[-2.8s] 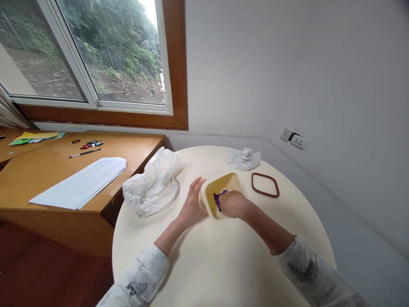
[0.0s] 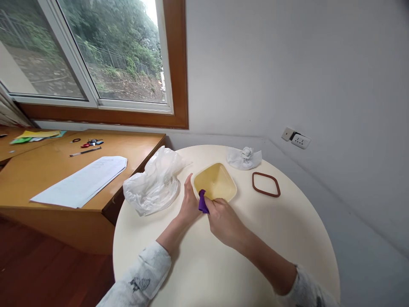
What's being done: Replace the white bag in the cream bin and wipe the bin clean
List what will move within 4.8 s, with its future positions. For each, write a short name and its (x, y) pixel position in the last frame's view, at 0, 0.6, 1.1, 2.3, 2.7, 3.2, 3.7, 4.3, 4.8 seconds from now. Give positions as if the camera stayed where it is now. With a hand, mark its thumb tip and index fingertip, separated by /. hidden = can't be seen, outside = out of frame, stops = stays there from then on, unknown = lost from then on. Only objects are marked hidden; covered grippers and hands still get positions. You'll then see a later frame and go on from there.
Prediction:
cream plastic bin: (214, 185) (221, 191) (219, 191) (225, 179) (218, 180) (215, 185) (217, 188) stops
purple cloth: (203, 203) (210, 201) (209, 193) (219, 203) (207, 200) (209, 211) (217, 204) (206, 198) (212, 200)
left hand: (208, 197)/(191, 175) (212, 207)/(201, 176) (212, 208)/(200, 176) (211, 204)/(201, 177) (210, 201)/(193, 177) (209, 199)/(193, 175) (212, 206)/(196, 176) stops
right hand: (214, 213)/(202, 200) (215, 208)/(211, 209) (211, 202)/(211, 202) (225, 204)/(219, 203) (207, 203)/(206, 195) (215, 216)/(204, 211) (225, 206)/(216, 208) (208, 203)/(206, 205) (218, 203)/(219, 208)

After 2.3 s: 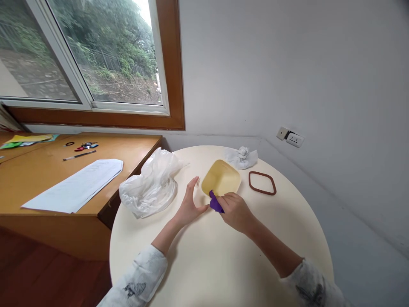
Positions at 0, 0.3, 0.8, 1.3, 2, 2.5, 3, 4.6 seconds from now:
cream plastic bin: (221, 179) (214, 180) (212, 185) (213, 188) (214, 190) (213, 188) (208, 186) (214, 188)
purple cloth: (215, 203) (204, 200) (206, 211) (214, 204) (203, 199) (209, 200) (221, 204) (211, 207)
left hand: (208, 204)/(198, 177) (207, 201)/(189, 177) (206, 199)/(190, 176) (209, 206)/(193, 177) (206, 205)/(194, 178) (208, 206)/(193, 176) (206, 207)/(191, 173) (208, 206)/(194, 177)
right hand: (221, 203)/(216, 202) (204, 203)/(202, 196) (212, 215)/(201, 210) (222, 205)/(213, 208) (205, 203)/(204, 206) (215, 203)/(216, 208) (230, 201)/(218, 202) (219, 208)/(213, 211)

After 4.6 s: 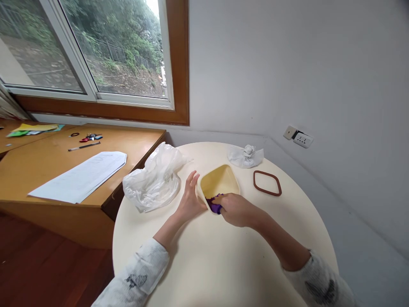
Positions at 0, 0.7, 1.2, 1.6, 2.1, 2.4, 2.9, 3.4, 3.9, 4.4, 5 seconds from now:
cream plastic bin: (219, 186) (221, 189) (219, 187) (216, 185) (215, 187) (215, 188) (214, 191) (215, 192) (213, 197) (208, 189) (205, 177)
purple cloth: (215, 206) (210, 193) (224, 201) (227, 203) (217, 206) (221, 208) (235, 196) (240, 168) (205, 170) (224, 199) (276, 176)
right hand: (224, 208)/(218, 210) (213, 200)/(211, 199) (231, 206)/(227, 207) (238, 201)/(225, 198) (230, 205)/(216, 201) (232, 208)/(216, 204) (244, 201)/(231, 186) (243, 174)/(237, 162) (218, 177)/(200, 164) (227, 190)/(218, 201) (277, 183)/(271, 174)

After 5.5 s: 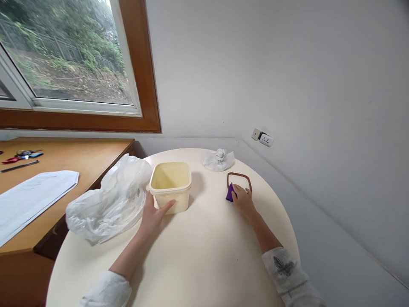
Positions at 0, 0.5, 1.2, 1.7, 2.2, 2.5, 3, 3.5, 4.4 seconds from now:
purple cloth: (231, 194) (230, 199) (200, 243) (200, 243) (210, 253) (211, 259) (217, 253) (213, 254) (211, 255)
brown bin rim ring: (239, 184) (241, 190) (210, 212) (207, 213) (207, 220) (207, 224) (206, 229) (204, 226) (197, 231)
left hand: (173, 200)/(162, 186) (166, 201)/(151, 190) (198, 224)/(197, 232) (192, 220)/(191, 230) (188, 218)/(189, 230) (187, 216)/(186, 231) (186, 214)/(191, 223) (188, 214)/(191, 225) (185, 214)/(192, 214)
right hand: (235, 193)/(231, 186) (233, 197)/(231, 195) (207, 237)/(202, 235) (207, 238)/(200, 235) (215, 249)/(208, 243) (216, 256)/(208, 253) (223, 246)/(215, 246) (220, 251)/(211, 250) (217, 253)/(208, 253)

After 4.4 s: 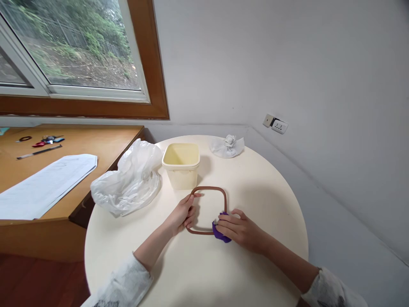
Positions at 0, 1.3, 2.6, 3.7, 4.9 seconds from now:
cream plastic bin: (181, 165) (181, 165) (181, 165) (185, 160) (223, 167)
purple cloth: (221, 229) (254, 193) (262, 217) stops
brown bin rim ring: (207, 210) (205, 221) (210, 222) (260, 177) (264, 173)
left hand: (195, 194)/(202, 195) (197, 196)/(203, 200) (199, 197)/(205, 199) (176, 157)/(173, 158) (203, 171)/(199, 163)
right hand: (226, 229)/(217, 229) (255, 190)/(251, 187) (223, 199)/(225, 207) (273, 179)/(271, 183) (275, 182)/(271, 182)

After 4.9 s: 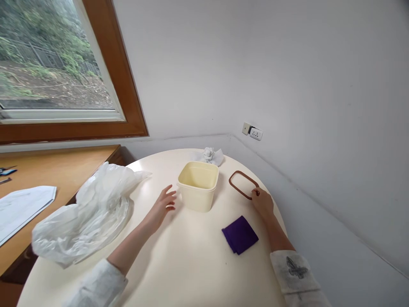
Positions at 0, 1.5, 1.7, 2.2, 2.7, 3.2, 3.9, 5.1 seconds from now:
cream plastic bin: (199, 185) (200, 183) (187, 189) (181, 193) stops
brown bin rim ring: (244, 185) (240, 188) (239, 188) (238, 189) (232, 196) stops
large loose white plastic bag: (89, 215) (89, 215) (89, 215) (87, 214) (80, 220) outside outside (146, 276)
left hand: (176, 193)/(174, 184) (199, 199)/(187, 178) (184, 207)/(173, 183) (113, 238)/(113, 229) (71, 227)/(87, 222) outside/(28, 218) (133, 246)/(148, 228) (118, 234)/(116, 228)
right hand: (255, 193)/(252, 193) (247, 195)/(246, 197) (246, 195)/(245, 197) (250, 192)/(250, 191) (221, 207)/(219, 203) (113, 253)/(119, 236) (192, 250)/(179, 264) (188, 272)/(178, 280)

